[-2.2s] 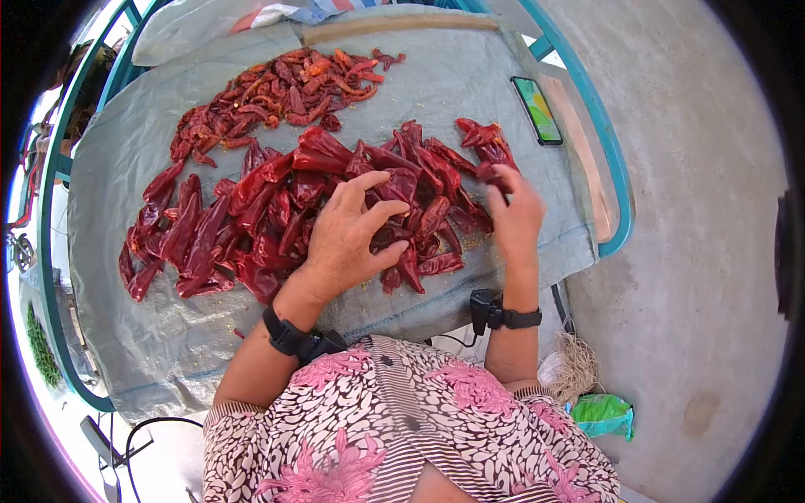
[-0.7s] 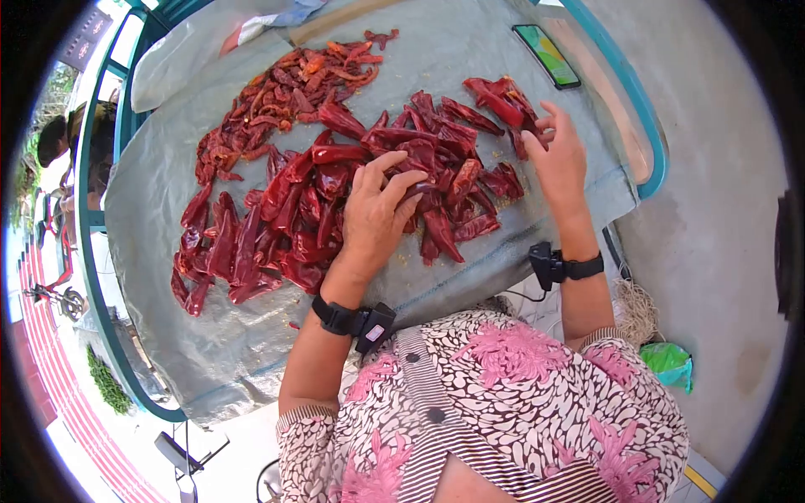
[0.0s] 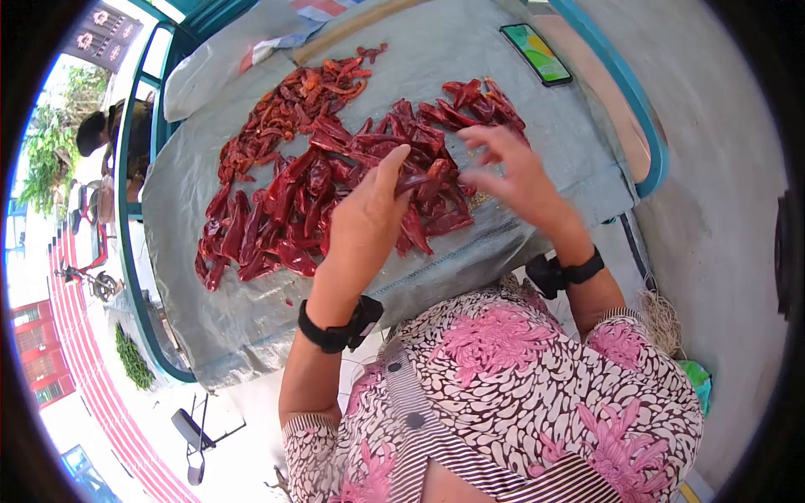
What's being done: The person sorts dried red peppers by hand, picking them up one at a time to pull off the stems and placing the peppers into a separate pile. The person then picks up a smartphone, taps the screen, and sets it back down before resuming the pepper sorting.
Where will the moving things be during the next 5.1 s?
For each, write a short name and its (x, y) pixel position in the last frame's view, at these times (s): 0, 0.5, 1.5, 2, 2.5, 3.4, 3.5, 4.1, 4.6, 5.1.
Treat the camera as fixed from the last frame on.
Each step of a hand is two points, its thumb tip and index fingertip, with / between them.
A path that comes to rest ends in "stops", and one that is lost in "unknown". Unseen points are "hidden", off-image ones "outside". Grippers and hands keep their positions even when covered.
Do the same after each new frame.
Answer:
orange-tinged dried pepper: (435, 175) (435, 175) (435, 175) (435, 175) (435, 175) (435, 175) (435, 175) (406, 186) (373, 162) (367, 164)
dark red dried pepper: (414, 182) (507, 130) hidden hidden hidden hidden hidden hidden hidden hidden
red dried pepper: hidden (460, 182) (460, 149) hidden hidden hidden hidden hidden hidden hidden
red dried pepper: hidden hidden hidden hidden hidden (427, 177) (463, 146) hidden hidden hidden
left hand: (405, 193)/(404, 149) (400, 250)/(417, 225) (418, 211)/(413, 169) (381, 193)/(387, 153) (370, 191)/(349, 164) (427, 197)/(414, 164) (419, 193)/(408, 160) (406, 209)/(398, 188) (377, 189)/(365, 168) (373, 187)/(365, 175)
right hand: (471, 173)/(466, 135) (493, 140)/(493, 112) (475, 169)/(466, 136) (455, 141)/(447, 118) (472, 126)/(471, 96) (425, 198)/(409, 162) (456, 157)/(444, 127) (430, 152)/(419, 124) (471, 112)/(467, 85) (419, 128)/(387, 127)

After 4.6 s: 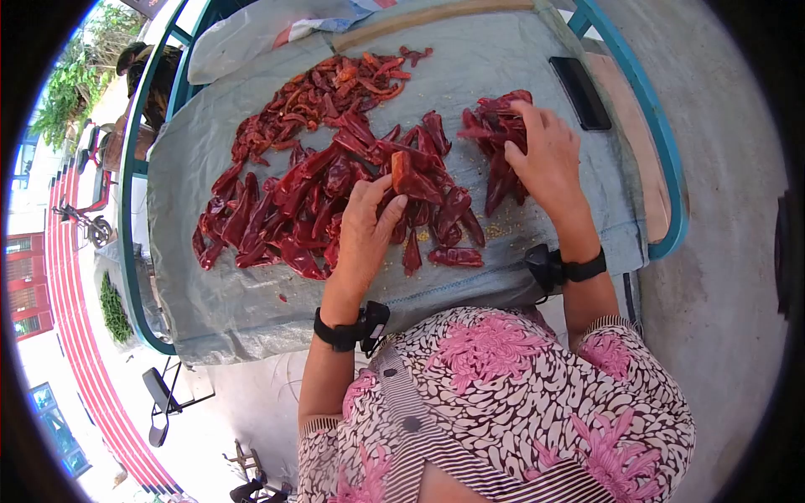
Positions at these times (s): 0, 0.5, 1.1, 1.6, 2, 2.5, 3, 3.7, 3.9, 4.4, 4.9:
orange-tinged dried pepper: (401, 171) (393, 171) (386, 172) (400, 184) (497, 135) hidden hidden hidden hidden hidden hidden
slender pointed dried pepper: hidden hidden hidden hidden hidden hidden hidden (400, 179) (377, 165) (393, 162) (393, 162)
wrinkled dark red dried pepper: hidden hidden hidden hidden hidden hidden (434, 226) (434, 226) (434, 226) (438, 224) (502, 191)
left hand: (400, 201)/(392, 177) (396, 197)/(389, 182) (393, 198)/(382, 183) (399, 205)/(393, 183) (392, 198)/(390, 174) (397, 202)/(391, 176) (394, 204)/(393, 182) (366, 195)/(364, 185) (356, 184)/(350, 171) (367, 187)/(358, 173) (440, 255)/(444, 227)
right hand: (511, 140)/(512, 113) (453, 144)/(420, 137) (498, 117)/(476, 117) (415, 193)/(403, 172) (475, 136)/(480, 109) (460, 140)/(455, 122) (458, 131)/(454, 95) (459, 148)/(467, 115) (478, 127)/(496, 104) (472, 206)/(459, 190) (495, 179)/(495, 158)

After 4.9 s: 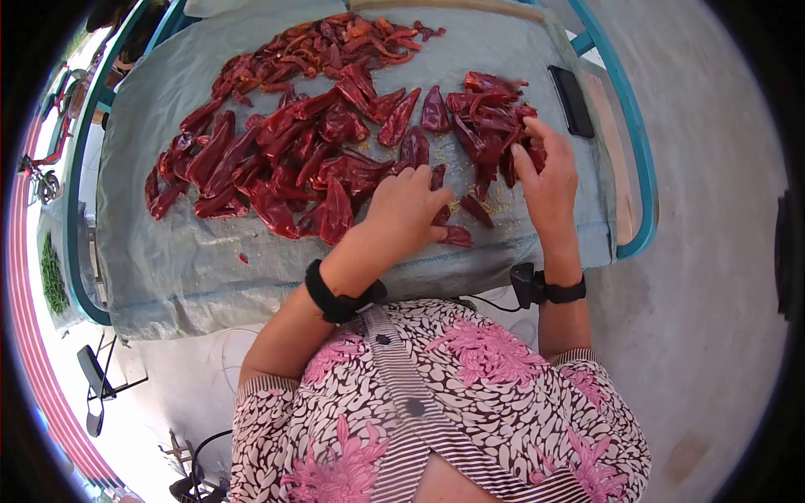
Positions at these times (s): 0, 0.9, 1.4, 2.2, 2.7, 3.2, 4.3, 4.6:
flat oblong dried pepper: (454, 235) (503, 189) hidden hidden hidden hidden hidden hidden
slender pointed dried pepper: (399, 118) (399, 118) (399, 118) (399, 118) (399, 118) (412, 131) hidden hidden
short dark red dried pepper: hidden hidden (399, 183) (426, 190) hidden hidden hidden hidden
left hand: (437, 225)/(446, 195) (382, 193)/(402, 155) (382, 203)/(398, 176) (402, 202)/(410, 183) (320, 174)/(297, 131) (314, 173)/(296, 133) (308, 170)/(293, 149) (307, 167)/(294, 150)
right hand: (514, 149)/(518, 128) (477, 216)/(464, 197) (465, 179)/(453, 153) (450, 193)/(430, 162) (433, 130)/(409, 94) (429, 135)/(421, 124) (468, 159)/(439, 135) (383, 125)/(377, 74)

